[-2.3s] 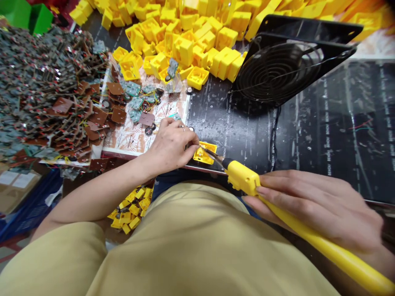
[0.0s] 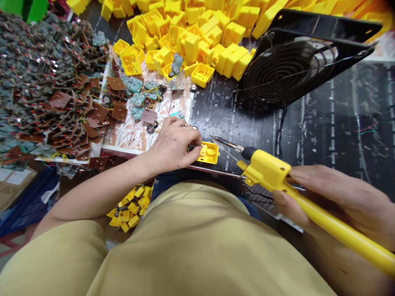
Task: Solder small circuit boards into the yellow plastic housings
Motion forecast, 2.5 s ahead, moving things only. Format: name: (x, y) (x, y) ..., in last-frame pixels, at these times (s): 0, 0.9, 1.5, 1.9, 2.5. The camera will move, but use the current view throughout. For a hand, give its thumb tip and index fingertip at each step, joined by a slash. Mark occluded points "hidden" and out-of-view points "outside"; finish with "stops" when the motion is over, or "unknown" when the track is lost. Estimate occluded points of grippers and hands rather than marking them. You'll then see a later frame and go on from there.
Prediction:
yellow soldering gun: hidden (315, 146) (235, 96) (279, 128) (267, 161)
yellow plastic housing: (202, 75) (202, 75) (216, 123) (214, 134) (214, 134)
left hand: (198, 146)/(196, 147) (201, 99)/(200, 101) (179, 97)/(182, 105) (200, 127)/(202, 128) (201, 130)/(202, 131)

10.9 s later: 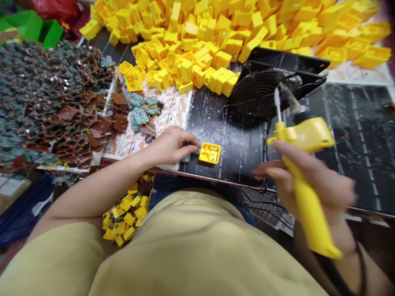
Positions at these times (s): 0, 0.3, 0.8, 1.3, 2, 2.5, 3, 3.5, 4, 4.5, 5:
yellow soldering gun: (224, 141) (223, 142) (243, 133) (232, 138) (276, 163) (257, 177) (243, 187) (258, 188) (262, 165) (270, 155) (261, 166)
small wired circuit board: (196, 150) (179, 159) hidden hidden hidden hidden hidden hidden hidden hidden hidden
left hand: (196, 148)/(198, 149) (188, 147)/(189, 150) (185, 152)/(184, 155) (192, 153)/(192, 154) (193, 150)/(193, 151) (199, 149)/(198, 152) (200, 148)/(199, 151) (202, 150)/(201, 151) (188, 159)/(191, 158) (195, 152)/(193, 155) (199, 153)/(196, 157)

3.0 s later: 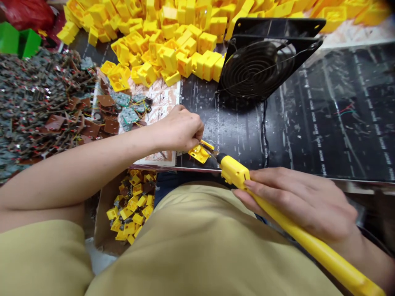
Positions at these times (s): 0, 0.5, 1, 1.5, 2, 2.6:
yellow soldering gun: (238, 174) (254, 173) (257, 148) (263, 136) (255, 150) (247, 165)
left hand: (194, 141)/(193, 143) (196, 142)/(195, 144) (182, 153)/(185, 152) (189, 145)/(187, 148) (192, 146)/(190, 150) (192, 148)/(189, 152)
right hand: (240, 193)/(248, 195) (261, 191)/(255, 184) (237, 173)/(233, 164) (231, 163)/(231, 154) unknown

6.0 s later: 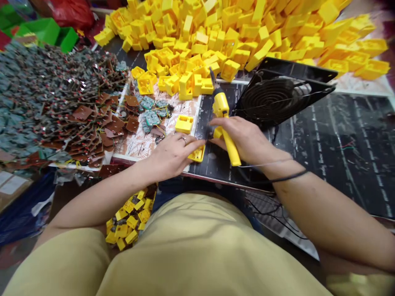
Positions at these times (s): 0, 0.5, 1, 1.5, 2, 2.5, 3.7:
yellow soldering gun: (222, 113) (251, 137) (260, 142) (256, 138) (250, 142) (294, 132) (271, 134)
yellow plastic housing: (197, 152) (203, 163) (209, 158) stops
yellow plastic housing: (218, 132) (230, 153) (236, 155) (231, 157) stops
yellow plastic housing: (184, 124) (184, 124) (191, 119) (211, 134) (203, 140) (208, 141) (208, 141)
yellow plastic housing: (207, 86) (207, 86) (207, 86) (207, 86) (207, 86) (215, 103) (226, 143)
left hand: (190, 156)/(202, 144) (211, 170)/(204, 145) (200, 146)/(204, 124) (224, 116)/(207, 127) (213, 133)/(212, 123) (213, 98)/(220, 99) (189, 121)/(188, 118)
right hand: (215, 142)/(213, 128) (234, 167)/(233, 149) (237, 172)/(245, 153) (233, 167)/(241, 150) (232, 167)/(233, 152) (252, 159)/(259, 144) (244, 155)/(244, 144)

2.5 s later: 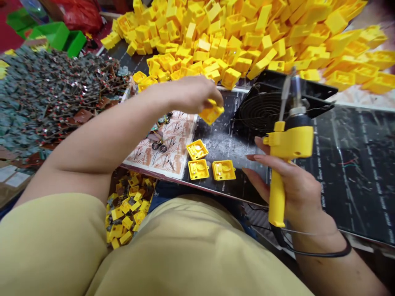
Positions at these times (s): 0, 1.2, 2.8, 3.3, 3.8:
yellow soldering gun: (285, 148) (262, 149) (241, 149) hidden hidden
yellow plastic housing: (211, 112) (219, 154) (221, 152) stops
left hand: (209, 108)/(216, 109) (184, 130)/(183, 126) (182, 121)/(181, 124) (192, 162)/(194, 163) (192, 161)/(194, 162)
right hand: (245, 172)/(250, 159) (237, 167)/(234, 157) (222, 167)/(223, 163) unknown

